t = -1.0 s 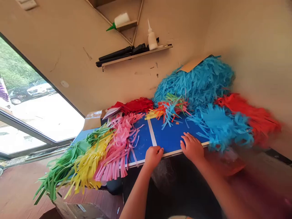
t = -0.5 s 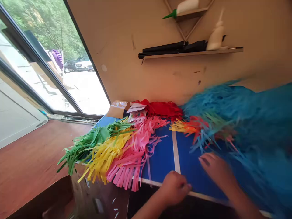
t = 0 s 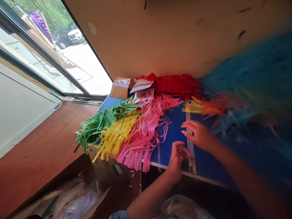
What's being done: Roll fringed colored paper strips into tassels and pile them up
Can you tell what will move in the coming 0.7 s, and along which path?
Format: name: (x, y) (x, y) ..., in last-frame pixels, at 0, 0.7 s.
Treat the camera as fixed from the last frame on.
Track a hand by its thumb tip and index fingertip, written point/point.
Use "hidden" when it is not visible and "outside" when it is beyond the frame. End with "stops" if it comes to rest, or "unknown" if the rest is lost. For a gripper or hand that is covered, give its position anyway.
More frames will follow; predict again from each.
left hand: (183, 156)/(183, 145) (171, 145)/(169, 137)
right hand: (183, 130)/(180, 128) (217, 155)/(212, 152)

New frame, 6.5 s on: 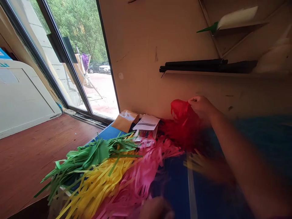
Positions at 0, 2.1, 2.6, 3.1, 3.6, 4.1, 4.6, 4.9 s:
red fringed paper strip: (183, 114) hidden hidden (240, 210) outside outside outside outside
left hand: (173, 195)/(173, 195) (179, 133)/(177, 128) outside/(178, 203) outside outside outside (137, 180)/(138, 170) outside

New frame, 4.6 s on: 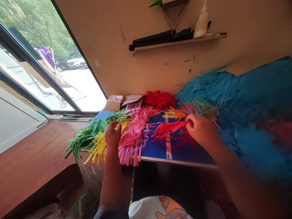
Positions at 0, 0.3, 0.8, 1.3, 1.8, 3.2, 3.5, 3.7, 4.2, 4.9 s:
red fringed paper strip: (176, 128) (180, 126) (186, 126) (182, 147) (179, 146) (183, 148) (182, 148) (181, 147) (180, 148) (180, 151)
left hand: (127, 123)/(127, 120) (177, 129)/(178, 121) (172, 126)/(175, 123) (176, 152)/(177, 147) (185, 170)/(185, 165) (180, 160)/(180, 148) (180, 161)/(179, 149) (179, 168)/(179, 150) (181, 170)/(181, 159) (178, 166)/(175, 164)
right hand: (191, 123)/(187, 122) (184, 125)/(182, 125) (188, 127)/(186, 121) (193, 163)/(195, 157) (188, 156)/(184, 154) (217, 167)/(222, 156) (217, 172)/(241, 162) (181, 168)/(180, 154) (185, 163)/(183, 161) (188, 166)/(183, 163)

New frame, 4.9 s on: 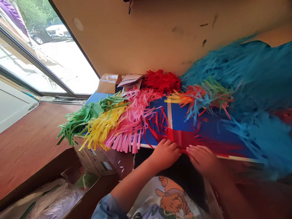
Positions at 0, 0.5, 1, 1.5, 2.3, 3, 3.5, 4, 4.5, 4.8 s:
red fringed paper strip: (182, 139) (181, 139) (180, 136) (178, 134) (173, 132) (176, 131) (182, 133) (175, 132) (181, 135) (178, 135)
left hand: (180, 155)/(177, 153) (179, 143)/(174, 141) (173, 132)/(169, 132) (167, 128)/(166, 128) (143, 116)/(134, 110) (177, 146)/(167, 127) (169, 142)/(169, 128) (174, 144)/(168, 127) (175, 146)/(168, 132) (174, 142)/(169, 133)
right hand: (190, 155)/(185, 151) (185, 138)/(185, 142) (186, 131)/(188, 135) (189, 129)/(189, 131) (188, 126)/(186, 122) (189, 127)/(187, 121) (161, 145)/(164, 130) (175, 142)/(182, 129) (190, 138)/(203, 128) (183, 140)/(182, 136)

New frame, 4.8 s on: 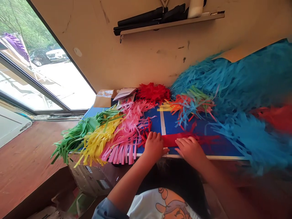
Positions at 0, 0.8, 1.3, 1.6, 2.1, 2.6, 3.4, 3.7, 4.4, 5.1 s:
left hand: (169, 149)/(163, 140) (172, 145)/(173, 144) (165, 149)/(168, 147) (167, 148)/(166, 145) (162, 140)/(161, 141) (163, 136)/(160, 137) (163, 136)/(161, 132) (163, 134)/(161, 133) (168, 138)/(168, 129) (163, 132)/(165, 130)
right hand: (177, 145)/(175, 142) (179, 143)/(179, 146) (187, 149)/(184, 149) (181, 147)/(178, 145) (178, 136)/(179, 139) (177, 134)/(179, 139) (178, 134)/(179, 138) (178, 133)/(179, 136) (180, 134)/(180, 130) (182, 132)/(178, 129)

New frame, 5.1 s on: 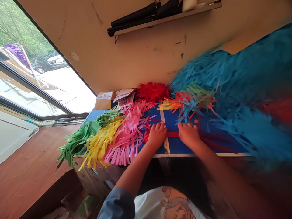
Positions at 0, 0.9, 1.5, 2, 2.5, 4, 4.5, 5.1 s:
left hand: (164, 131)/(165, 129) (171, 149)/(165, 132) (173, 150)/(165, 133) (173, 139)/(172, 136) (166, 140)/(164, 141) (164, 137)/(162, 137) stops
right hand: (183, 130)/(179, 127) (174, 132)/(171, 126) (179, 138)/(180, 129) (177, 136)/(179, 139) (184, 135)/(186, 137) (178, 132)/(182, 136) (177, 131)/(182, 135) (176, 132)/(179, 135)

